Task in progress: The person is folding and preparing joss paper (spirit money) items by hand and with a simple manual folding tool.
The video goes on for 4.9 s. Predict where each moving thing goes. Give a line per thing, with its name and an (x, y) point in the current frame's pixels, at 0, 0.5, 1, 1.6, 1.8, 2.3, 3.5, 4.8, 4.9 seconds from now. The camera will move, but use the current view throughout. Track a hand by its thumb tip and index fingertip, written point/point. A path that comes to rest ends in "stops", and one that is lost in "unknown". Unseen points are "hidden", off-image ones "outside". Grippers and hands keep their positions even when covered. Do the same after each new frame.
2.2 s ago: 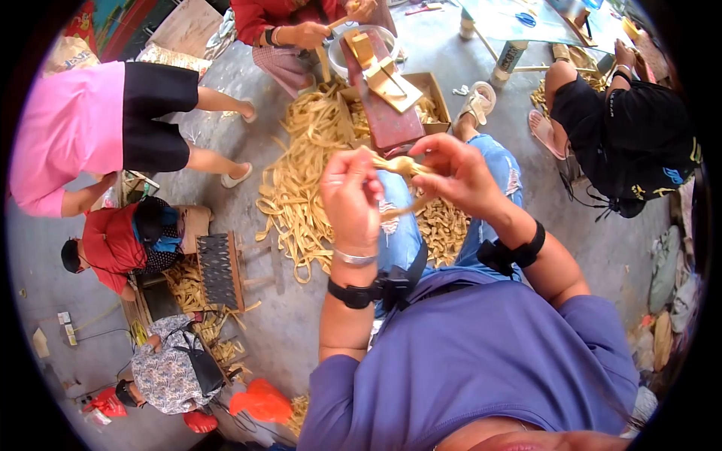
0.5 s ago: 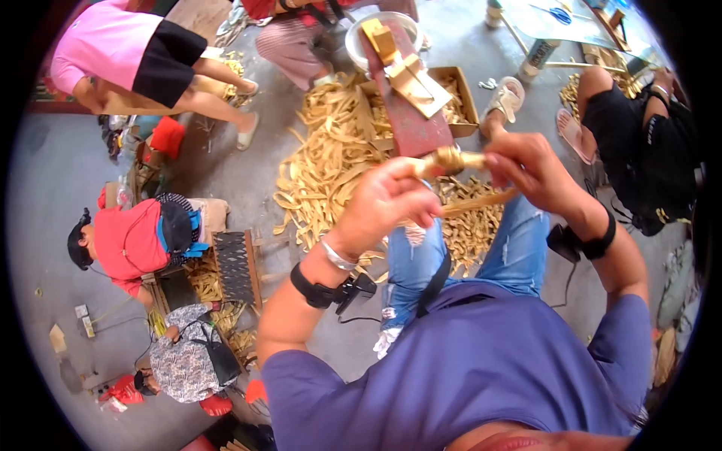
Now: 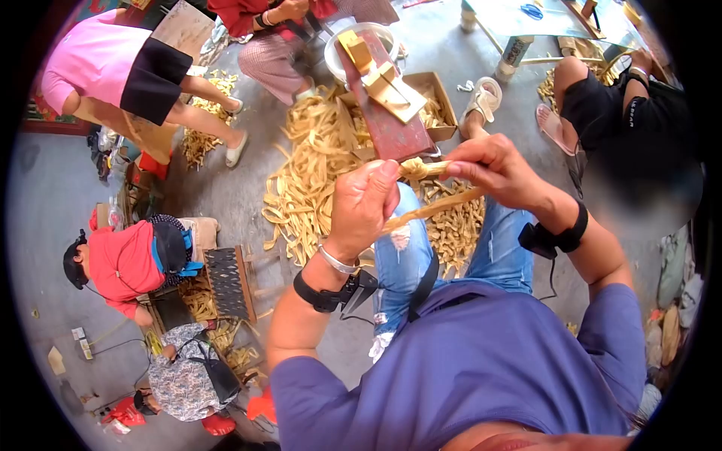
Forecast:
long tan paper-like strip: (429, 170) (440, 164) (423, 165) (418, 178) (418, 172) (416, 151) (454, 162) (453, 236) (452, 238)
left hand: (392, 169)/(400, 194) (421, 132)/(417, 134) (398, 126)/(393, 123) (390, 138)/(386, 134) (399, 143)/(396, 144) (382, 120)/(385, 130) (463, 189)/(467, 177) (442, 236)/(438, 230) (432, 236)/(429, 235)
right hand: (449, 170)/(445, 174) (436, 130)/(437, 131) (414, 128)/(411, 122) (411, 138)/(411, 135) (413, 139)/(412, 140) (405, 112)/(406, 110) (468, 173)/(457, 167) (464, 245)/(457, 233) (465, 242)/(464, 233)

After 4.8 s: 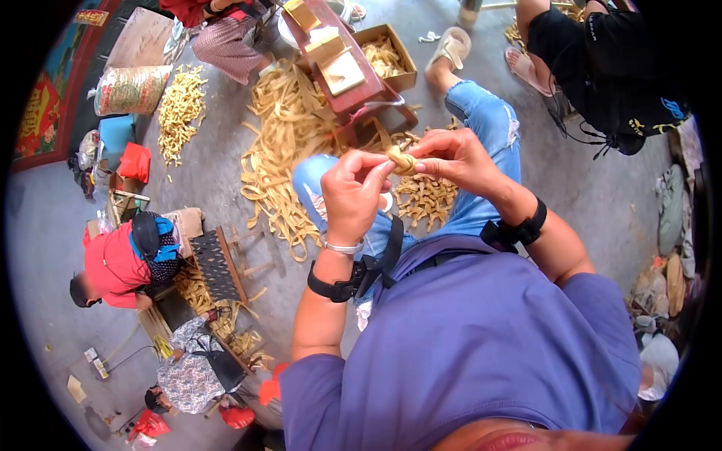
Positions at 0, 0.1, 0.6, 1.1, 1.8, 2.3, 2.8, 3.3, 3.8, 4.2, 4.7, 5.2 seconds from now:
long tan paper-like strip: (403, 162) (402, 164) (400, 164) (391, 141) (337, 69) (341, 61) (404, 110) (470, 149) (401, 147) (419, 144) (428, 166) (431, 168)
left hand: (390, 164)/(385, 159) (377, 164)/(374, 165) (403, 172)/(399, 155) (392, 163)/(381, 123) (318, 74)/(320, 75) (312, 68)/(317, 71) (392, 97)/(391, 89) (427, 173)/(412, 160) (394, 150)/(397, 141) (415, 161)/(409, 154) (421, 168)/(416, 160) (415, 168)/(409, 164)
right hand: (416, 170)/(408, 159) (419, 168)/(417, 159) (412, 161)/(412, 156) (422, 140)/(420, 132) (352, 63)/(352, 60) (350, 54)/(356, 53) (407, 130)/(404, 122) (474, 144)/(457, 137) (426, 142)/(424, 142) (425, 147)/(420, 143) (427, 173)/(428, 167) (437, 176)/(434, 175)

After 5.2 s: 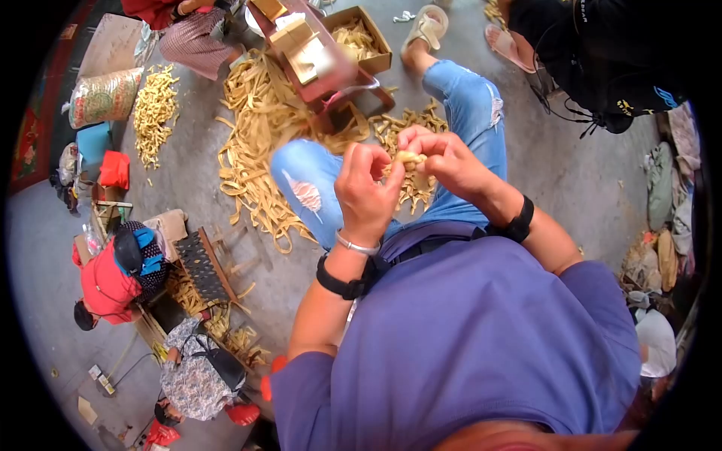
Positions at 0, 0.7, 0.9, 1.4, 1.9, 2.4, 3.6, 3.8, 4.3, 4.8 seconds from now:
long tan paper-like strip: (408, 160) (389, 160) (389, 167) (375, 161) (366, 148) (336, 98) (375, 90) (424, 99) (401, 126) (402, 139)
left hand: (390, 161)/(384, 157) (388, 163)/(378, 162) (364, 161)/(357, 164) (389, 164)/(386, 149) (340, 143)/(340, 159) (323, 102)/(326, 100) (367, 92)/(377, 89) (417, 120)/(413, 118) (400, 135)/(395, 129) (397, 141)/(387, 132)
right hand: (415, 169)/(412, 168) (400, 169)/(387, 151) (405, 169)/(393, 155) (394, 159)/(394, 153) (385, 142)/(387, 141) (350, 98)/(345, 90) (393, 96)/(384, 95) (446, 79)/(429, 66) (413, 117)/(400, 125) (419, 140)/(399, 135)

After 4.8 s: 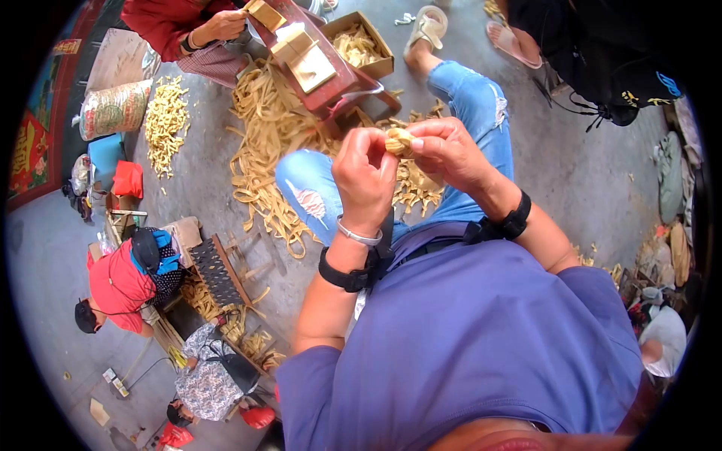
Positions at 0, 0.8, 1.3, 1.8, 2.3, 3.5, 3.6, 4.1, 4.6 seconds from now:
long tan paper-like strip: (398, 142) (378, 143) (380, 144) (379, 159) (364, 141) (308, 56) (322, 34) (370, 87) (388, 110)
left hand: (394, 144)/(383, 136) (371, 150)/(361, 128) (375, 168)/(360, 149) (371, 180)/(350, 191) (362, 147)/(361, 136) (288, 77)/(289, 79) (290, 80)/(301, 85) (375, 94)/(378, 87) (386, 118)/(383, 104)
right hand: (413, 142)/(394, 138) (406, 140)/(400, 137) (391, 149)/(382, 130) (398, 154)/(395, 143) (368, 145)/(370, 139) (319, 45)/(322, 43) (318, 35)/(320, 41) (383, 98)/(377, 92) (392, 95)/(385, 94)

